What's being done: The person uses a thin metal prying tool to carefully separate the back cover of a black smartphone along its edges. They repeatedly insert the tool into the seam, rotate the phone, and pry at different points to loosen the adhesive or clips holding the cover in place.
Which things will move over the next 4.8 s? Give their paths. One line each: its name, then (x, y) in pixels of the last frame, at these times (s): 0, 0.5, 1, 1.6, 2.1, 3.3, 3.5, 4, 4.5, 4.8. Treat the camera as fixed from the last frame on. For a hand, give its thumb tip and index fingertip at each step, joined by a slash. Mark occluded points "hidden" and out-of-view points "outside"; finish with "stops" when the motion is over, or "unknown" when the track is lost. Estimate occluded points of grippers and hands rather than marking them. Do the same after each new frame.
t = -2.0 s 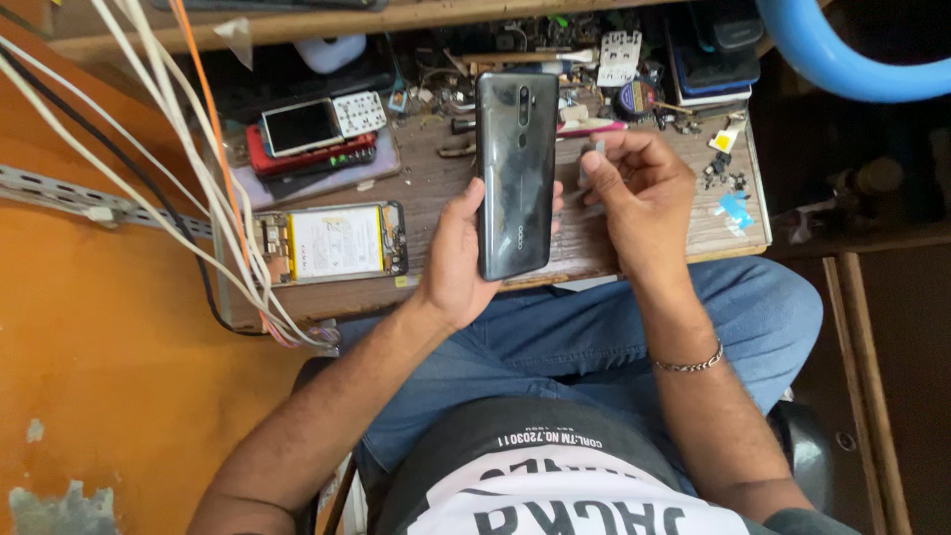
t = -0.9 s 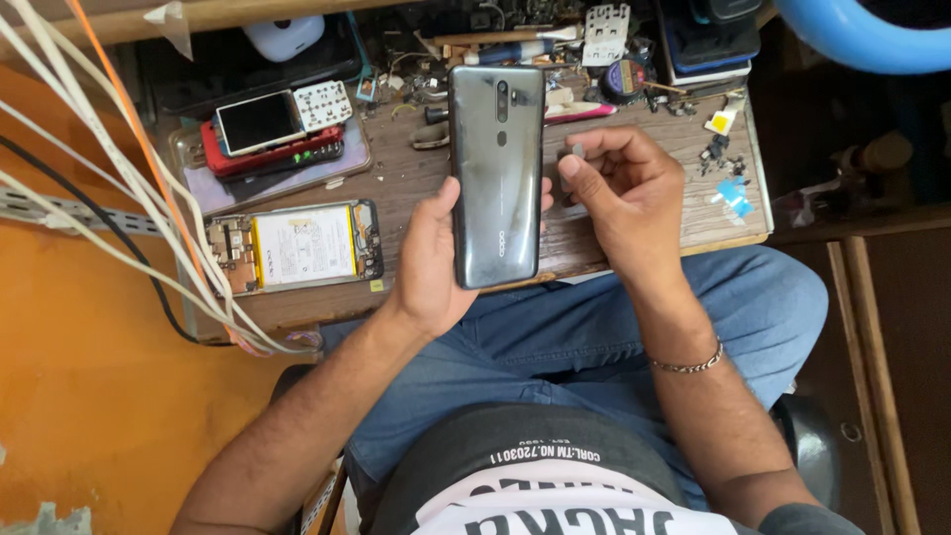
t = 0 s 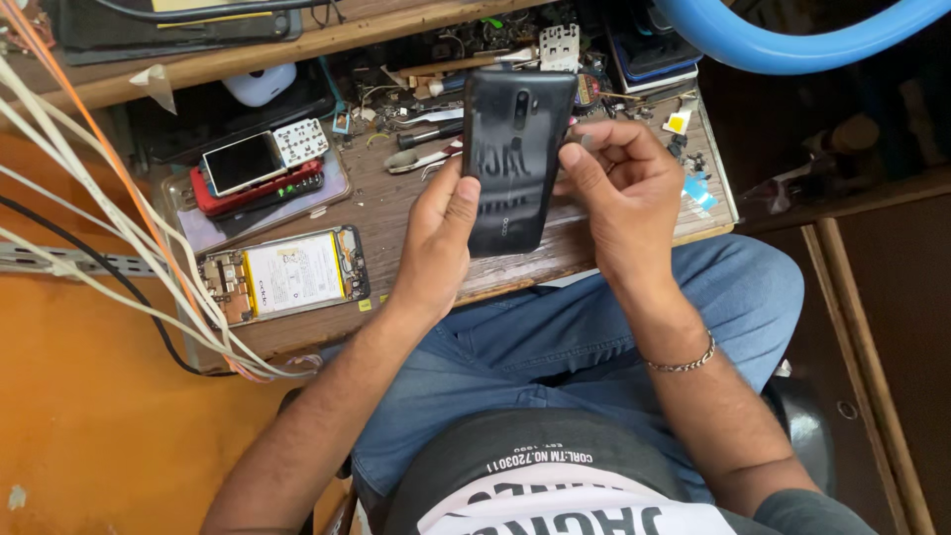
black smartphone: (514, 160) (528, 192) (547, 201) (543, 207) (548, 219) (546, 206) (550, 209) stops
thin metal prying blade: (580, 141) (576, 183) (590, 175) (587, 180) (589, 186) (595, 178) (601, 176) (600, 182) stops
left hand: (470, 177)/(504, 162) (570, 195)/(523, 130) (579, 194)/(552, 151) (580, 194)/(553, 166) (579, 194)/(560, 170) (571, 188)/(554, 165) (578, 190)/(562, 168) (580, 191)/(559, 172) stops
right hand: (569, 149)/(581, 136) (568, 192)/(584, 175) (592, 182)/(607, 168) (595, 182)/(613, 167) (591, 184)/(603, 157) (593, 175)/(615, 153) (596, 174)/(617, 147) (598, 175)/(615, 147) (603, 180)/(618, 156) (594, 178)/(610, 151)

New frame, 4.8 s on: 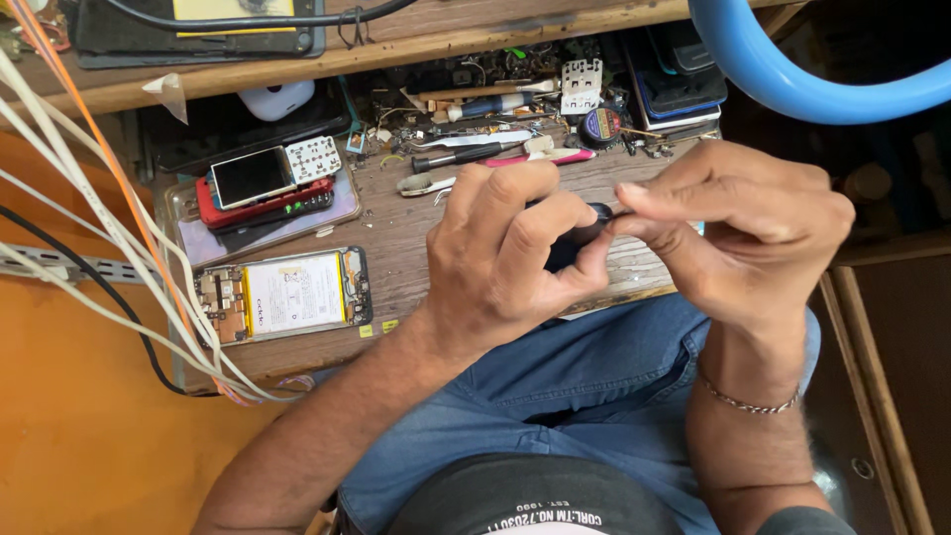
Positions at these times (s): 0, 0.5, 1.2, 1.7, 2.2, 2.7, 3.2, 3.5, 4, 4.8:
black smartphone: (569, 242) (570, 238) (562, 231) (551, 223) (495, 179) (491, 169) (495, 182) (498, 187) (503, 193) (522, 202)
thin metal prying blade: (620, 214) (619, 214) (629, 191) (637, 155) (646, 194) (621, 237) (591, 236) (580, 235) (595, 239) (592, 226)
left hand: (599, 219)/(584, 205) (599, 217)/(583, 199) (600, 215)/(564, 185) (561, 169)/(521, 136) (461, 108)/(414, 84) (455, 105)/(403, 80) (482, 117)/(434, 98) (492, 123)/(442, 102) (499, 132)/(450, 111) (514, 142)/(469, 124)
right hand: (616, 207)/(634, 180) (619, 197)/(636, 190) (624, 203)/(642, 185) (631, 171)/(647, 138) (639, 201)/(653, 183) (604, 248)/(622, 229) (587, 249)/(595, 225) (576, 242)/(583, 226) (578, 245)/(580, 233) (575, 234)/(585, 222)

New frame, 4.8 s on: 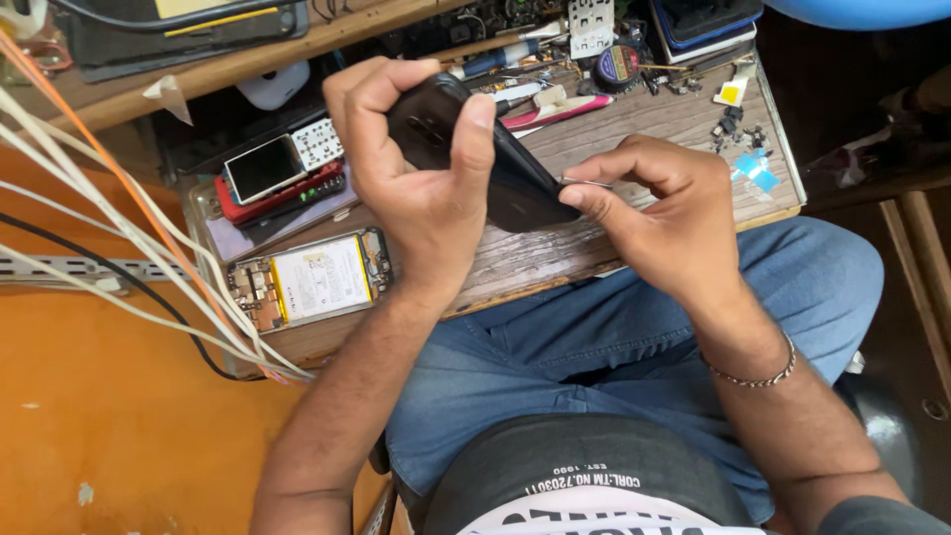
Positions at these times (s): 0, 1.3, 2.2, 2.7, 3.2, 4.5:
black smartphone: (498, 166) (527, 184) (521, 185) (516, 181) (524, 185) (491, 210)
thin metal prying blade: (585, 183) (561, 152) (576, 191) (621, 214) (613, 228) (626, 197)
left hand: (483, 103)/(433, 89) (516, 128)/(463, 109) (506, 124)/(459, 106) (508, 119)/(457, 105) (513, 122)/(458, 109) (584, 226)/(586, 190)
right hand: (568, 193)/(578, 179) (561, 171)/(574, 147) (562, 208)/(567, 181) (595, 226)/(607, 210) (597, 244)/(604, 227) (615, 201)/(615, 182)

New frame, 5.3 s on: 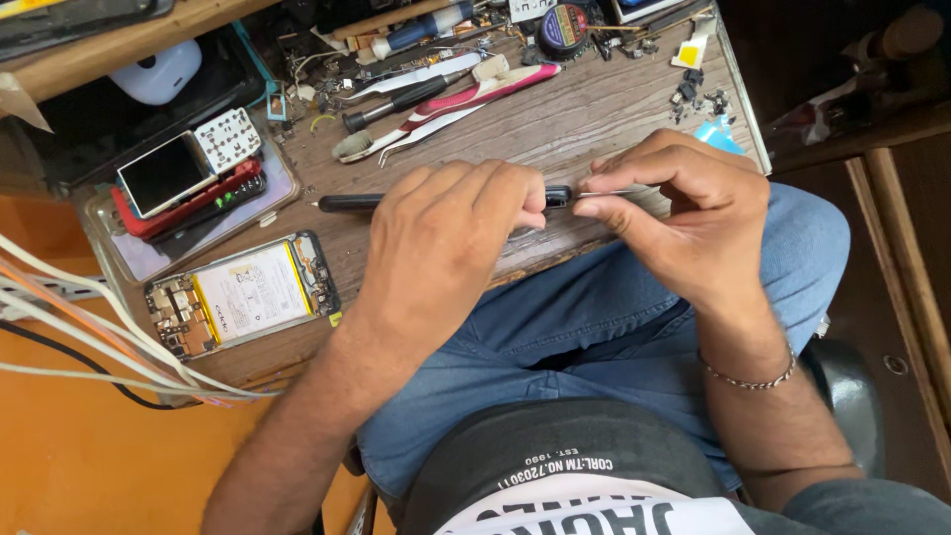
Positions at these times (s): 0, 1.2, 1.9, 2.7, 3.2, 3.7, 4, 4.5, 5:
black smartphone: (443, 201) (445, 203) (521, 222) (496, 217) (500, 226) (496, 231) (496, 227) (492, 225) (500, 216)
thin metal prying blade: (606, 193) (562, 211) (588, 163) (597, 162) (604, 162) (589, 165) (587, 173) (622, 153) (613, 167)
left hand: (534, 216)/(523, 206) (533, 212)/(529, 200) (465, 186)/(453, 161) (548, 204)/(471, 178) (542, 202)/(479, 201) (538, 204)/(479, 209) (536, 206)/(476, 211) (540, 206)/(471, 211) (546, 204)/(474, 199)
right hand: (582, 200)/(600, 179) (576, 216)/(583, 213) (557, 194)/(569, 159) (536, 203)/(538, 189) (544, 198)/(535, 178) (532, 217)/(521, 187) (539, 214)/(506, 180) (553, 200)/(560, 167) (559, 192)/(576, 166)

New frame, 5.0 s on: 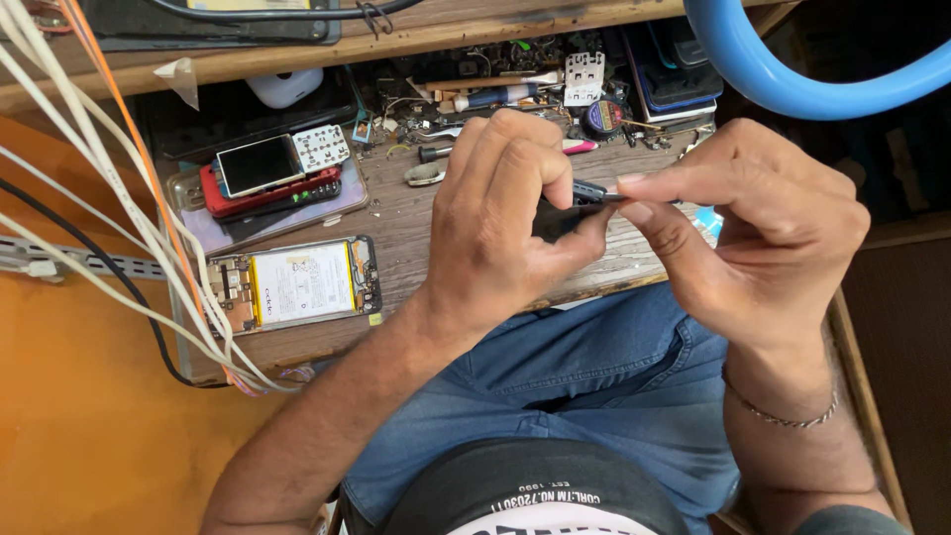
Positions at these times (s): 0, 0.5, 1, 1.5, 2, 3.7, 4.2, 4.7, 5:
black smartphone: (565, 214) (563, 219) (562, 213) (563, 214) (566, 213) (482, 280) (550, 216) (570, 198) (566, 194)
thin metal prying blade: (639, 199) (598, 205) (606, 206) (606, 196) hidden (564, 212) stops
left hand: (598, 213)/(554, 192) (593, 210)/(554, 193) (594, 205)/(551, 191) (591, 208)/(555, 188) (611, 203)/(565, 182) (447, 248)/(438, 261) (576, 217)/(532, 200) (604, 193)/(551, 187) (598, 194)/(549, 179)
right hand: (623, 193)/(642, 172) (622, 200)/(611, 181) (621, 195)/(619, 190) (609, 194)/(623, 170) (616, 230)/(618, 222) unknown

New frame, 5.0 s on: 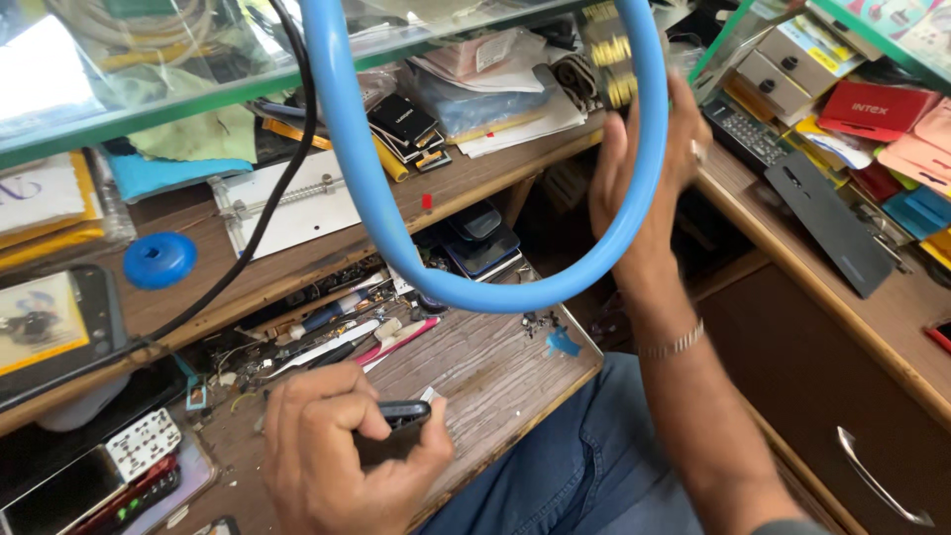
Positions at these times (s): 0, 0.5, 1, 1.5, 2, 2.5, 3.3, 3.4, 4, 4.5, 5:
black smartphone: (398, 419) (396, 431) (397, 427) (388, 446) (401, 446) (407, 440) (396, 459) (393, 461) (390, 459) (394, 459) (405, 453)
black plastic sheet with gold lettering: (611, 56) (647, 352) (651, 364) (684, 381) outside (646, 446) (457, 337) (448, 359) (487, 343) (570, 378) (569, 431)
left hand: (433, 397)/(371, 421) (433, 400)/(369, 420) (430, 403)/(367, 421) (426, 414)/(358, 437) (435, 415)/(373, 438) (438, 418)/(379, 437) (429, 436)/(365, 439) (429, 434)/(361, 441) (423, 430)/(360, 444) (430, 433)/(367, 451) (434, 433)/(376, 446)
right hand: (612, 121)/(645, 83) (666, 415)/(688, 371) (651, 430)/(688, 380) (718, 414)/(715, 414) outside (551, 463)/(561, 426) (419, 450)/(401, 406) (414, 455)/(395, 408) (433, 458)/(432, 404) (439, 433)/(447, 410) (442, 443)/(434, 416)

